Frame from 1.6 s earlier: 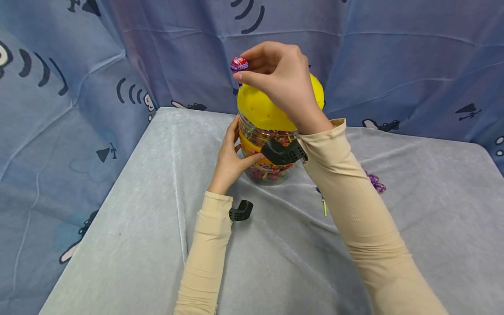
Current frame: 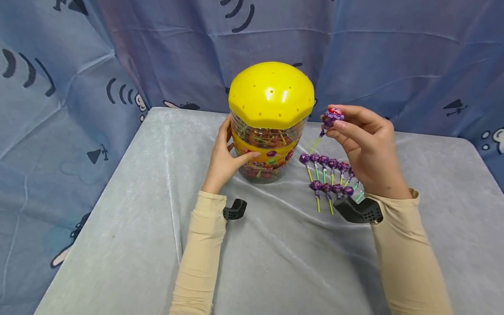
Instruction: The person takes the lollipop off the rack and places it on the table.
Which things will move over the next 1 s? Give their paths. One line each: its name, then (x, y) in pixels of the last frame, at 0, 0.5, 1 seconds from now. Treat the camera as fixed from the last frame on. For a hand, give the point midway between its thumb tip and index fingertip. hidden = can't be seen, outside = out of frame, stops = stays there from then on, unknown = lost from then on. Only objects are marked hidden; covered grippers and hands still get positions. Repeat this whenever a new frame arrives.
purple wrapped lollipop: (332, 119) (360, 153) (372, 178)
right hand: (341, 115) (372, 148) (379, 174)

